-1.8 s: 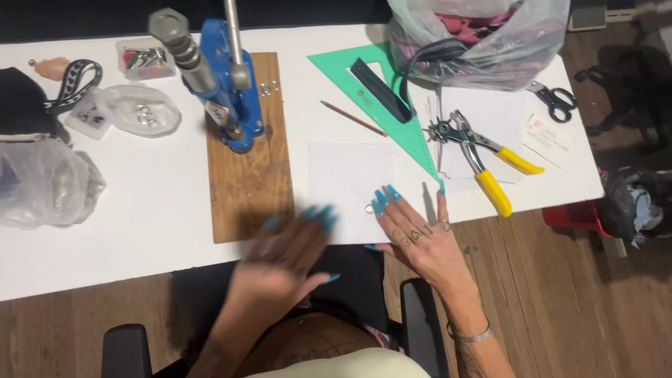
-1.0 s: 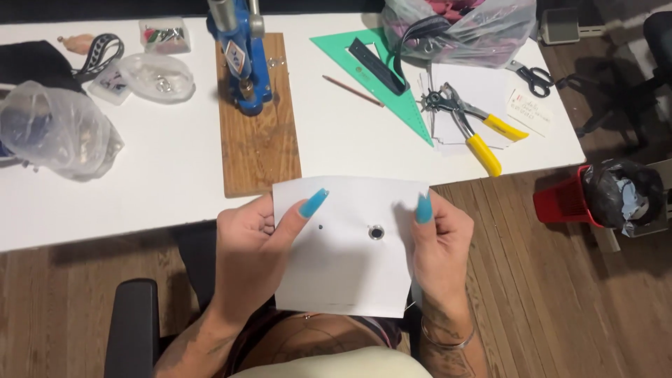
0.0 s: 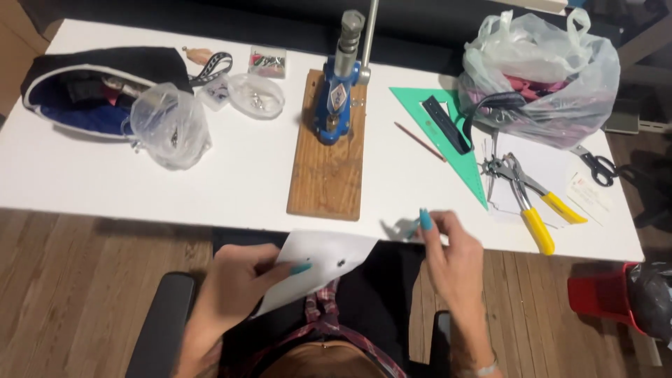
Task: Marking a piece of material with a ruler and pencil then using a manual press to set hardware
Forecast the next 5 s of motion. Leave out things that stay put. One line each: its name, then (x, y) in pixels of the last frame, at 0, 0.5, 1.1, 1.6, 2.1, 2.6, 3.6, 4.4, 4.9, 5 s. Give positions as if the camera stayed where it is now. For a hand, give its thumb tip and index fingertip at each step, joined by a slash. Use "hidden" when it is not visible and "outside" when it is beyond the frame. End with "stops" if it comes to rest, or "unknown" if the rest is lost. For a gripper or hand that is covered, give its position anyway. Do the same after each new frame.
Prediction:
white fabric square with eyelet holes: (313, 267) (266, 248) (207, 233) (198, 230) (214, 231) (232, 247) (275, 230) (333, 172) (344, 155) (344, 157)
left hand: (291, 266)/(258, 281) (241, 253)/(201, 268) (184, 236)/(137, 257) (177, 237)/(121, 251) (187, 241)/(148, 257) (200, 250)/(162, 268) (254, 227)/(228, 250) (301, 158)/(298, 172) (311, 131)/(311, 148) (307, 132)/(309, 152)
right hand: (426, 218)/(422, 224) (286, 139)/(268, 112) (230, 80)/(210, 63) (171, 108)/(161, 121) (179, 113)/(164, 116) (171, 109)/(154, 95) (338, 118)/(354, 92) (370, 146)/(362, 151) (377, 129)/(380, 141) (377, 138)/(379, 147)

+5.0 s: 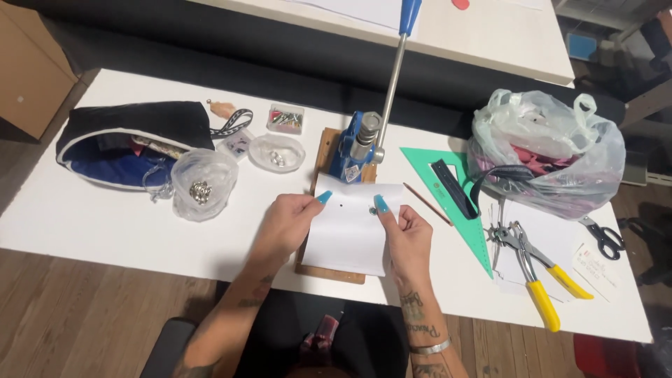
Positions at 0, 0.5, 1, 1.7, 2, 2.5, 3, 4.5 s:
white fabric square with eyelet holes: (351, 224) (354, 216) (341, 246) (352, 209) (354, 212) (348, 214) (351, 212) (363, 202)
left hand: (317, 203)/(318, 223) (327, 197)/(327, 213) (312, 208)/(296, 233) (326, 182)/(325, 155) (349, 195)/(341, 183) (351, 189)/(337, 196) (351, 190)/(334, 190) (363, 188)/(360, 177)
right hand: (384, 210)/(386, 218) (388, 202)/(393, 211) (381, 221)/(370, 223) (384, 182)/(386, 197) (383, 182)/(383, 195) (376, 189)/(375, 197) (377, 183)/(377, 190) (381, 151)/(401, 134)

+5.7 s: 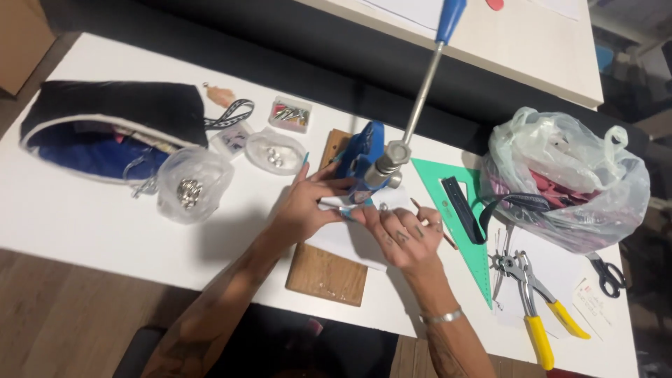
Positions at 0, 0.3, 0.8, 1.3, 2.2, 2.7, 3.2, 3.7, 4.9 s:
white fabric square with eyelet holes: (352, 233) (345, 236) (337, 235) (335, 237) (345, 233) (345, 235) (341, 235) (346, 238) (350, 235)
blue-handled lever of the hand press: (428, 76) (428, 76) (428, 76) (428, 76) (428, 76) (428, 76) (428, 76) (423, 85) (459, 110)
left hand: (359, 219)/(357, 197) (357, 222)/(354, 200) (354, 219)/(348, 207) (341, 234)/(337, 185) (327, 187)/(316, 205) (325, 190)/(316, 208) (327, 189)/(317, 208) (395, 57)/(388, 72) (606, 33)/(639, 74)
right hand: (363, 208)/(367, 209) (349, 215)/(356, 211) (340, 212)/(351, 206) (334, 211)/(346, 200) (335, 211)/(353, 205) (336, 210)/(356, 205) (329, 213)/(349, 201) (339, 213)/(354, 200) (338, 212)/(361, 189)

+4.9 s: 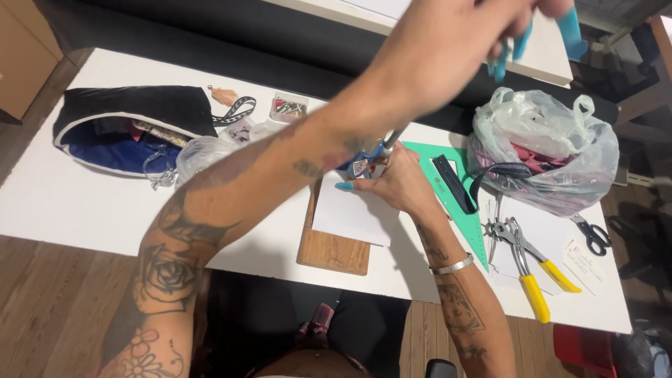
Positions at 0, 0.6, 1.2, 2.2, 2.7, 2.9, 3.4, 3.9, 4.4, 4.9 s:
white fabric square with eyelet holes: (356, 207) (352, 226) (363, 229) (364, 232) (364, 229) (366, 224) (366, 207) (365, 209) (364, 227) (359, 205)
blue-handled lever of the hand press: (441, 84) (457, 126) (479, 126) (471, 124) (466, 126) (466, 128) (464, 134) (459, 140) (471, 176) (453, 196)
left hand: outside/(556, 21) (538, 107)/(526, 148) (553, 108)/(514, 154) (531, 105)/(497, 139) (519, 104)/(498, 145) (502, 110)/(496, 160) (485, 99)/(510, 167) (475, 117)/(514, 161) (468, 172)/(504, 202) (481, 220)/(487, 246)
right hand: (344, 186)/(363, 166) (394, 182)/(400, 172) (399, 208)/(395, 211) (417, 228)/(374, 193) (414, 219)/(378, 182) (410, 217)/(380, 181) (411, 219)/(377, 184) (407, 220)/(377, 183) (400, 218)/(376, 192) (371, 195)/(365, 192)

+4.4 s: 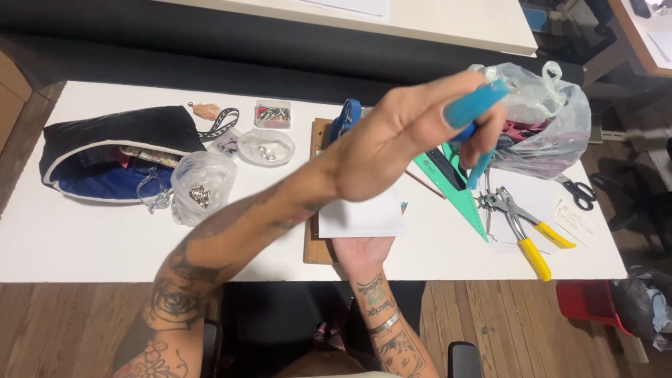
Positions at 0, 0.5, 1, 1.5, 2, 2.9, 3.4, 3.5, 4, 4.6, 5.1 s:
white fabric square with eyelet holes: (362, 213) (355, 193) (362, 182) (353, 194) (353, 194) (353, 194) (353, 194) (353, 194) (355, 192) (359, 222) (398, 227)
blue-handled lever of the hand press: (457, 133) (446, 157) (412, 165) (426, 177) (396, 163) (450, 117) (387, 48) (384, 67) stops
left hand: (454, 116)/(489, 147) (472, 161)/(480, 193) (425, 249)/(446, 261) (448, 232)/(438, 259) (404, 161)/(387, 183) (437, 114)/(461, 97) outside outside (325, 170)/(325, 193) (339, 190)/(320, 220) (394, 206)/(371, 212)
right hand: (396, 197)/(370, 176) (365, 180)/(359, 177) (384, 188)/(393, 203) (459, 176)/(462, 156) (346, 117)/(351, 98) (348, 106)/(354, 102) (390, 185)/(394, 153) (386, 182)/(391, 160) (377, 180)/(381, 177) (393, 213)/(408, 224) (436, 213)/(422, 194)

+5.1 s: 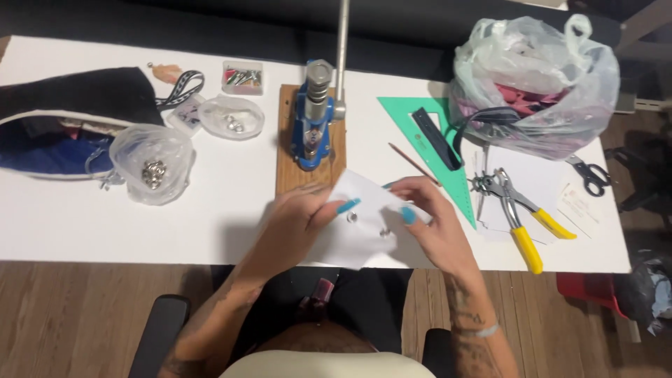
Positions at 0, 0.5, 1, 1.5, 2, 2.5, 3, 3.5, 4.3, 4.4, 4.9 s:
white fabric square with eyelet holes: (355, 224) (361, 246) (344, 256) (330, 260) (350, 244) (346, 239) (342, 234) (366, 225) (430, 244) (423, 229) (411, 216)
left hand: (346, 203)/(326, 205) (359, 241)/(352, 245) (341, 250)/(332, 245) (332, 247)/(321, 241) (351, 225)/(341, 234) (326, 207)/(317, 235) (339, 209)/(306, 249) (334, 210)/(300, 254) (392, 231)/(403, 227) (388, 246)/(407, 243) (383, 253)/(393, 216)
right hand: (397, 212)/(390, 183) (375, 226)/(383, 238) (357, 220)/(352, 234) (347, 217)/(354, 225) (360, 237)/(378, 243) (373, 222)/(385, 177) (343, 240)/(362, 222) (459, 158)/(454, 168) (473, 232)/(456, 229) (470, 233)/(456, 229) (431, 269)/(427, 229)

